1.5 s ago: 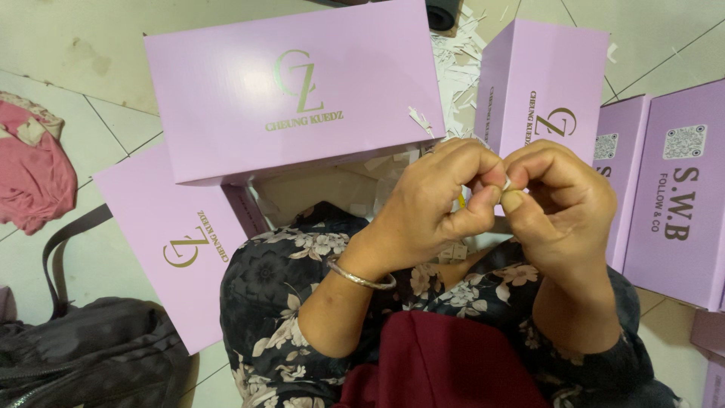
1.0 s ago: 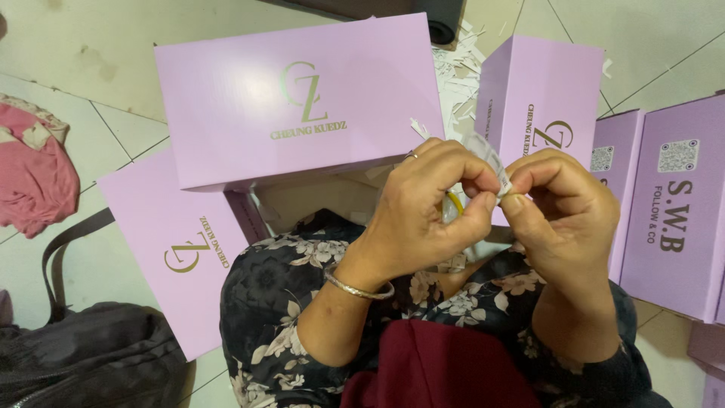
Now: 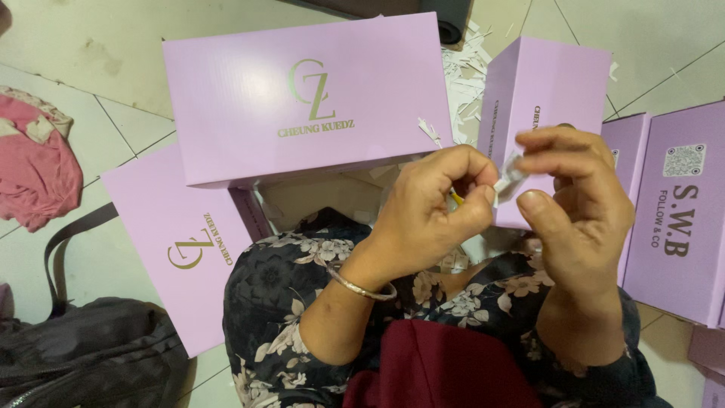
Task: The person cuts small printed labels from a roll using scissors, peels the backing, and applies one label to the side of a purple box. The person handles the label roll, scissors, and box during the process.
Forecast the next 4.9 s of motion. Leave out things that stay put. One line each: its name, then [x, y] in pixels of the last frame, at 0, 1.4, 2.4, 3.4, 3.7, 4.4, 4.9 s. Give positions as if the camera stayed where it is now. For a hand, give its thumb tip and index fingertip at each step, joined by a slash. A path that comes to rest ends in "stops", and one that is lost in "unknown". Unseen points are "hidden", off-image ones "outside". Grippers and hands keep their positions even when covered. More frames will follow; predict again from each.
white printed label: [507, 178] [512, 182] [505, 173] [234, 115] [212, 125] [192, 134] [207, 124]
yellow-handled scissors: [455, 197] [455, 197] [455, 197] [422, 200] [423, 200] [540, 154] [469, 99]
left hand: [487, 194]/[486, 189] [493, 188]/[489, 165] [488, 173]/[489, 150] [170, 124]/[150, 98] [147, 119]/[131, 92] [125, 130]/[104, 103] [147, 118]/[129, 95]
right hand: [523, 193]/[530, 163] [513, 191]/[513, 185] [510, 180]/[518, 176] [423, 211]/[445, 182] [421, 205]/[448, 177] [520, 162]/[530, 141] [464, 109]/[493, 81]

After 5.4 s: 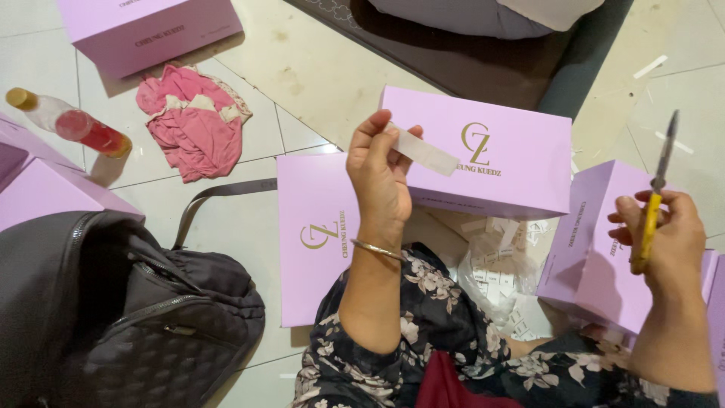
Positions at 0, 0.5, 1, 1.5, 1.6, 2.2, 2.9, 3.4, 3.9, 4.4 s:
white printed label: [421, 152] [484, 166] [535, 204] [554, 206] [579, 204] [580, 176] [570, 202] [581, 207] [560, 212] [391, 113]
yellow-handled scissors: [656, 195] [634, 191] [607, 176] [638, 177] [668, 176] [665, 150] [611, 191] [629, 190] [592, 208] [573, 126]
left hand: [391, 131]/[386, 115] [472, 145]/[467, 124] [540, 192]/[541, 170] [551, 201]/[554, 177] [546, 192]/[551, 170] [507, 145]/[501, 152] [574, 205]/[576, 189] [576, 196]/[571, 191] [559, 202]/[554, 201] [367, 95]/[369, 97]
right hand: [623, 201]/[644, 197] [591, 208]/[604, 189] [558, 196]/[588, 174] [586, 187]/[612, 172] [614, 186]/[644, 168] [622, 160]/[646, 150] [574, 199]/[599, 181] [594, 196]/[620, 182] [565, 210]/[585, 188] [557, 140]/[591, 115]

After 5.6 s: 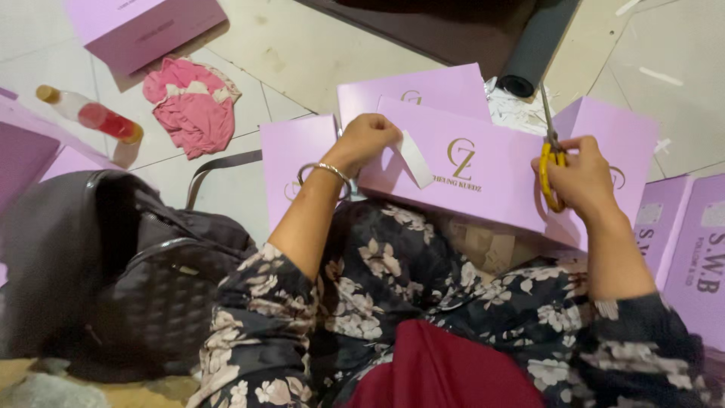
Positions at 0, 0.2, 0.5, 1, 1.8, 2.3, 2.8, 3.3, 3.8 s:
white printed label: [413, 159] [399, 164] [391, 197] [395, 183] [514, 72] [531, 116] [529, 147] [529, 155] [534, 137]
yellow-handled scissors: [552, 150] [541, 154] [536, 175] [532, 171] [477, 176] [490, 180] stops
purple shoe box with gold logo: [459, 164] [452, 172] [449, 193] [449, 197] [435, 188] stops
left hand: [402, 133]/[400, 138] [386, 138]/[384, 145] [374, 181]/[375, 187] [382, 165]/[384, 168] [486, 71]/[489, 69] [508, 117]/[515, 115] [520, 143]/[523, 148] [522, 157]/[521, 159] [522, 145]/[521, 147]
right hand: [535, 160]/[563, 147] [521, 162]/[554, 145] [519, 183]/[552, 164] [519, 170]/[545, 156] [479, 192]/[488, 169] [536, 121]/[542, 93] [534, 149]/[535, 150] [534, 161]/[535, 163] [535, 144]/[551, 130]

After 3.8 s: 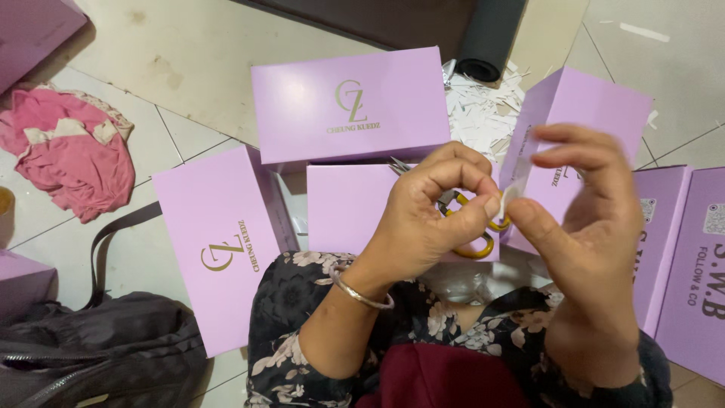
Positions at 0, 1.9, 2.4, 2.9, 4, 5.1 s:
white printed label: [510, 195] hidden hidden [495, 189] [475, 164] [508, 202]

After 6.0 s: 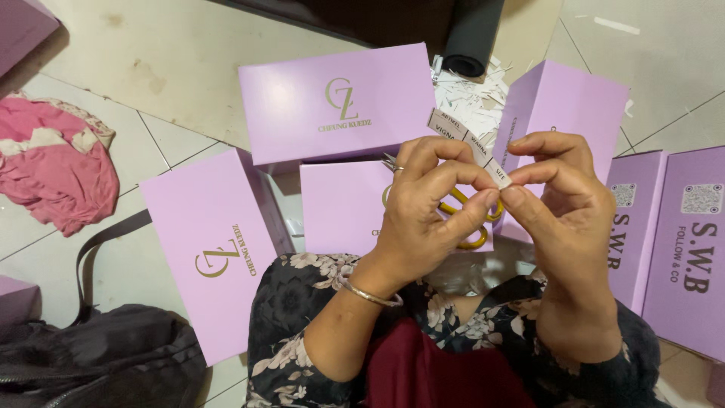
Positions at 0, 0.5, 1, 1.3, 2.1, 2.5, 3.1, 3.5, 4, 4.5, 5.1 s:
white printed label: [469, 145] [469, 145] [481, 143] [495, 156] [493, 153] [486, 151] [415, 115] [429, 132] [475, 121] [493, 107] [478, 151]
label backing strip: hidden hidden hidden hidden hidden [534, 155] [664, 118] hidden hidden hidden hidden
left hand: [493, 197]/[481, 191] [490, 192]/[482, 183] [482, 180]/[474, 179] [463, 165]/[463, 162] [473, 177]/[476, 170] [430, 152]/[435, 147] [377, 129]/[381, 125] [424, 141]/[412, 140] [489, 198]/[482, 168] [499, 191]/[496, 161] [445, 151]/[437, 142]
right hand: [501, 193]/[508, 189] [498, 191]/[505, 187] [504, 178]/[501, 177] [521, 169]/[520, 169] [499, 179]/[504, 174] [555, 153]/[559, 160] [644, 136]/[653, 142] [525, 187]/[524, 167] [497, 176]/[482, 155] [522, 158]/[506, 150] [510, 176]/[508, 170]

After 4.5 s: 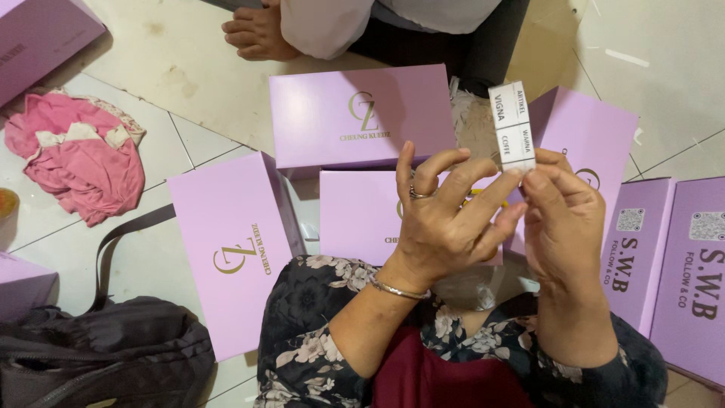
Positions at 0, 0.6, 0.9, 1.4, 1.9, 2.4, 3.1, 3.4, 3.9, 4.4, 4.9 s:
white printed label: [512, 127] [496, 166] [506, 158] [506, 179] [573, 162] [584, 162] [621, 146] [654, 118] [703, 203] outside outside
purple shoe box with gold logo: [361, 118] [361, 118] [361, 118] [361, 118] [361, 118] [370, 106] [372, 147] [428, 215] [613, 250] outside outside
left hand: [515, 205]/[514, 176] [465, 164]/[458, 156] [467, 163]/[460, 158] [288, 229]/[194, 203] [312, 194]/[302, 104] [287, 158]/[324, 82] [258, 124]/[280, 86] [248, 182]/[267, 141] [309, 318]/[302, 143] outside/[332, 368] outside
right hand: [537, 176]/[521, 168] [525, 192]/[523, 186] [544, 174]/[544, 178] [526, 179]/[530, 174] [613, 186]/[611, 172] [620, 183]/[616, 174] [643, 181]/[647, 150] [588, 261]/[702, 115] outside outside outside

